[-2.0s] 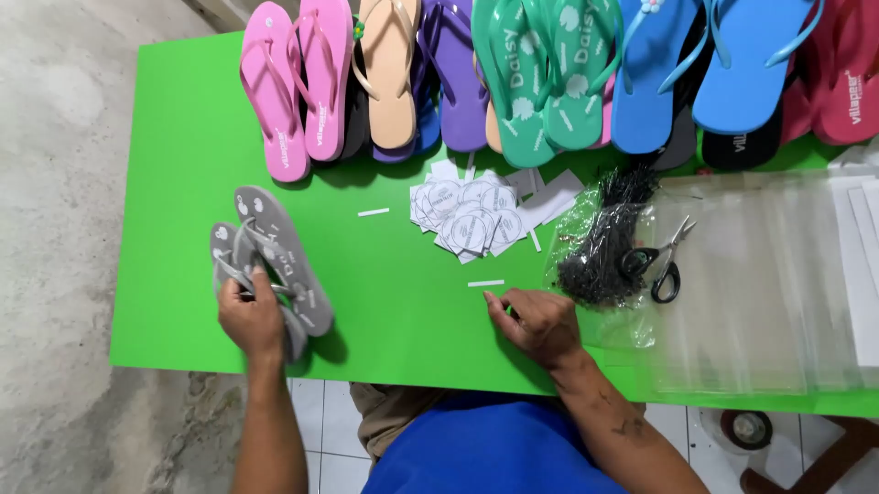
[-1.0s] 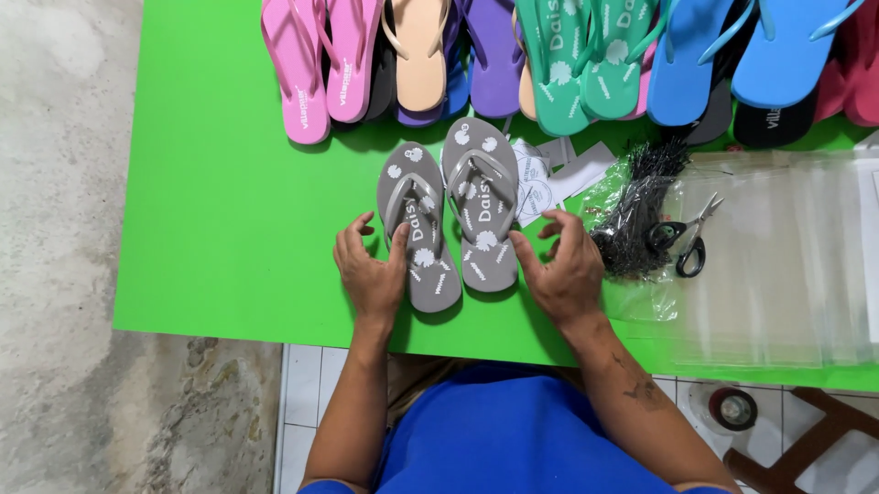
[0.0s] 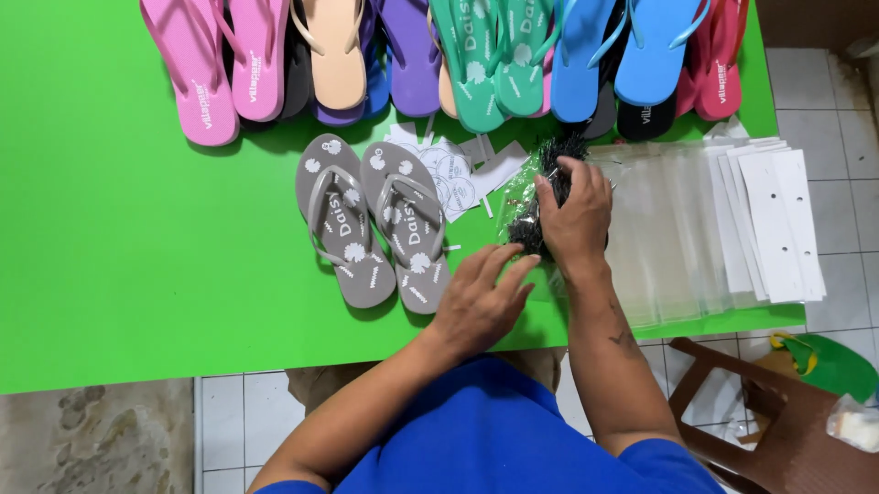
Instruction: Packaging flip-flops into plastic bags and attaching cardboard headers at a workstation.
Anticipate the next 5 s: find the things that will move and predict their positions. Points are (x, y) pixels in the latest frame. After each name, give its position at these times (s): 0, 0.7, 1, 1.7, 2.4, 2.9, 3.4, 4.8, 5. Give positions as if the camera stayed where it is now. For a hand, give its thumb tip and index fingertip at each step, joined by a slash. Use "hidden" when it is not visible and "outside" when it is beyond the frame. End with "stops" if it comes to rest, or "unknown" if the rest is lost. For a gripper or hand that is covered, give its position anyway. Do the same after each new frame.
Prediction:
thin black tag fastener: hidden hidden hidden (563, 122) (560, 122) (559, 123) hidden (439, 224) (417, 237)
left hand: (532, 281)/(537, 256) (572, 275)/(555, 218) (571, 275)/(555, 219) (573, 277)/(563, 223) (578, 284)/(565, 224) (575, 283)/(564, 223) (574, 283)/(563, 224) (440, 231)/(434, 224) (398, 230)/(396, 220)
right hand: (542, 173)/(560, 159) (543, 165)/(560, 168) (546, 161)/(553, 164) (567, 105)/(573, 117) outside/(656, 4) (568, 124)/(562, 115) (544, 98)/(537, 125) (453, 217)/(449, 226) (434, 247)/(437, 242)

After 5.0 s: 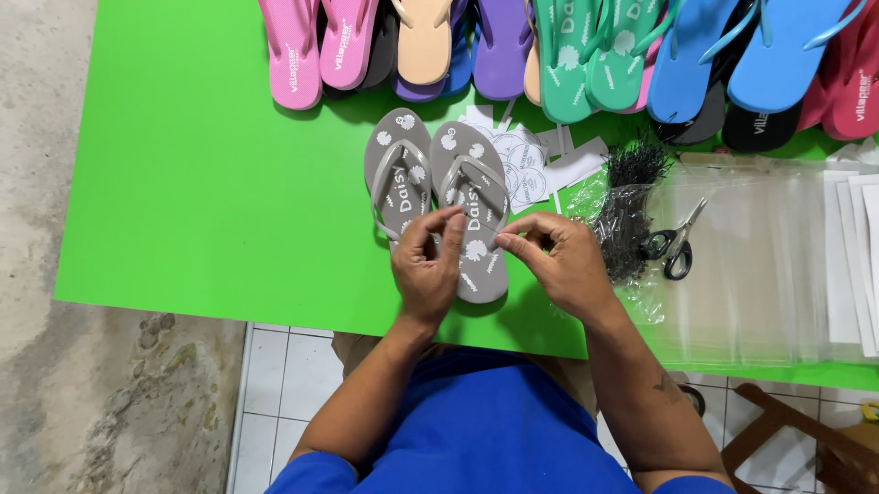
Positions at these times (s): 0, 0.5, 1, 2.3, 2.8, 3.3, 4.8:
gray Daisy flip-flop: (400, 192) (411, 195) (415, 199) stops
gray Daisy flip-flop: (470, 210) (477, 213) (481, 215) (489, 205) stops
thin black tag fastener: (479, 226) hidden hidden hidden hidden (449, 194) (458, 194)
left hand: (461, 216)/(460, 206) (428, 203)/(423, 183) (411, 191)/(380, 168) (438, 201)/(435, 183) (443, 206)/(437, 185) (435, 198)/(427, 195) (459, 195)/(456, 190)
right hand: (496, 238)/(499, 234) (477, 204)/(478, 204) (492, 186)/(518, 160) (480, 197)/(484, 194) (486, 192)/(489, 190) (485, 211)/(484, 163) (462, 194)/(464, 193)

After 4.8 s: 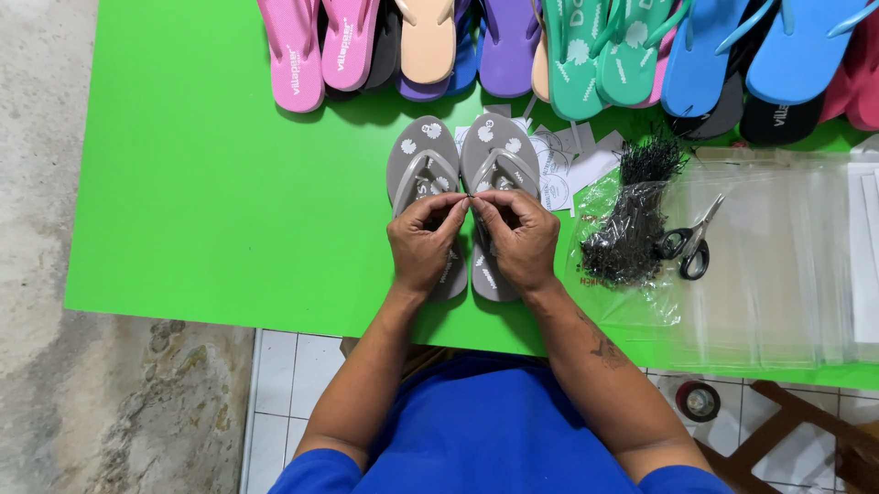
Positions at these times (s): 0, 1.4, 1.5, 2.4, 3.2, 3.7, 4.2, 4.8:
gray Daisy flip-flop: (426, 206) (426, 206) (426, 206) (426, 206) (420, 199) (414, 191) stops
black-handled scissors: (691, 240) (691, 240) (691, 240) (691, 240) (691, 240) (692, 237) (640, 219) (576, 196)
left hand: (469, 197)/(466, 192) (468, 194)/(468, 193) (469, 195)/(468, 194) (467, 196)/(467, 196) (462, 191)/(444, 146) (480, 192)/(429, 151) (498, 295)/(464, 262) (601, 311)/(600, 270)
right hand: (473, 196)/(474, 195) (479, 200)/(474, 195) (483, 198)/(483, 186) (479, 195)/(496, 200) (640, 205)/(658, 204) (704, 229)/(745, 206) (617, 181)/(639, 142) (680, 259)/(729, 245)

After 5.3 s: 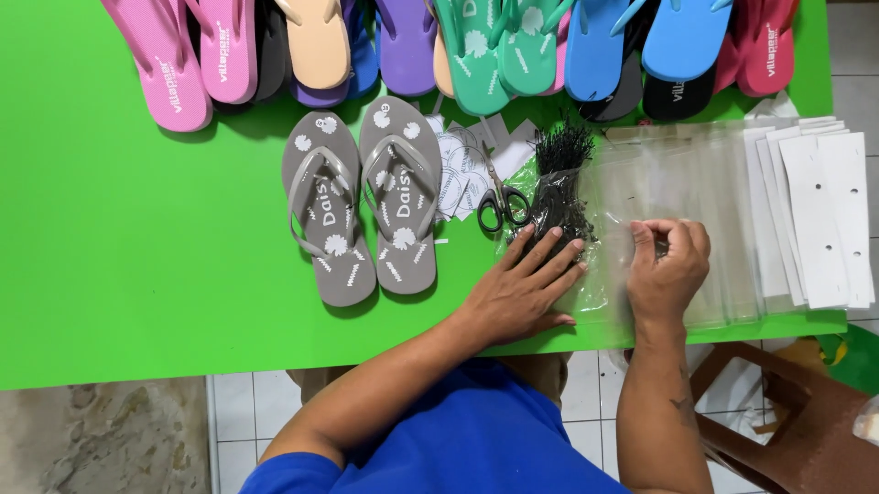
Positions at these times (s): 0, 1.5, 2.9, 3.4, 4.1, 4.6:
clear plastic bag with white header: (714, 226) (690, 240) (246, 240) (158, 249) stops
left hand: (575, 324)/(581, 264) (640, 235)/(611, 254) (100, 225)/(90, 245) (164, 258)/(152, 259) (349, 280)/(303, 269) (358, 283)/(340, 280)
right hand: (631, 220)/(647, 231) (717, 286)/(668, 271) (390, 278)/(401, 290) (380, 262)/(384, 272) (402, 267)/(437, 234) (406, 267)/(424, 232)

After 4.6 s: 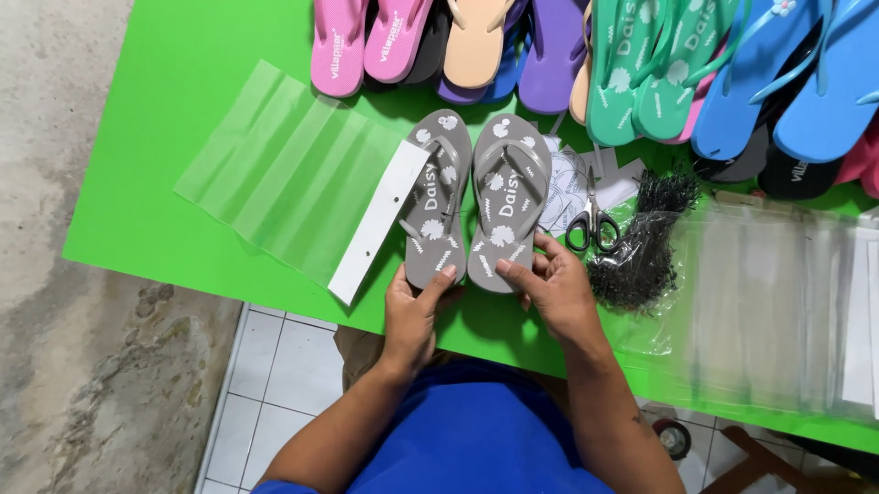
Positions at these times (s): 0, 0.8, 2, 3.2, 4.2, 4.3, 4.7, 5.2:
gray Daisy flip-flop: (434, 199) (482, 212) (521, 317) (545, 313) (512, 221) (514, 220) (498, 216) (460, 211)
gray Daisy flip-flop: (508, 200) (572, 223) (539, 393) (543, 398) (490, 297) (489, 295) (470, 292) (450, 285)
clear plastic bag with white header: (299, 180) (299, 180) (299, 180) (320, 185) (312, 194) (313, 197) (325, 208) (321, 211)
left hand: (458, 265)/(439, 259) (517, 304)/(494, 287) (446, 390)/(444, 357) (415, 247)/(393, 206) (389, 244)/(388, 233) (387, 240)/(387, 231) (409, 235)/(406, 231) (413, 231)/(409, 225)
right hand: (500, 265)/(519, 240) (541, 304)/(561, 276) (585, 298)/(565, 310) (618, 332)/(601, 328) (574, 244)/(566, 262) (574, 241)/(565, 262) (551, 241)/(538, 257) (501, 299)/(560, 226)

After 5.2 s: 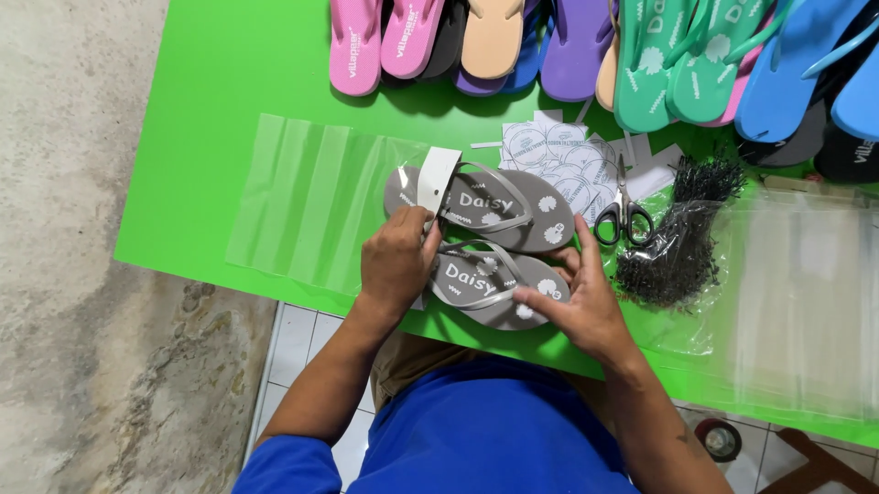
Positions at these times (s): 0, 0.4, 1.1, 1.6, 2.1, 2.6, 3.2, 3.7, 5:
gray Daisy flip-flop: (479, 204) (459, 206) (456, 194) (452, 186) (444, 185) (440, 180) (434, 169) (436, 185) (436, 185)
gray Daisy flip-flop: (470, 280) (460, 280) (441, 253) (440, 255) (430, 253) (417, 249) (412, 238) (399, 242) (368, 254)
clear plastic bag with white header: (341, 209) (340, 197) (342, 184) (337, 192) (333, 186) (322, 168) (331, 151) (359, 119) (287, 176)
left hand: (433, 225)/(429, 220) (429, 223)/(428, 217) (424, 217)/(428, 208) (421, 223)/(424, 207) (419, 221)/(420, 212) (436, 169)/(422, 125) (430, 152)/(434, 155) (399, 208)/(400, 187) (350, 272)/(342, 282)
right hand: (523, 294)/(586, 217) (523, 355)/(548, 231) (499, 290)/(546, 220) (530, 232)/(539, 211) (503, 305)/(532, 219) (480, 291)/(525, 217) (490, 255)/(516, 208) (476, 285)/(515, 219) (427, 313)/(434, 267)

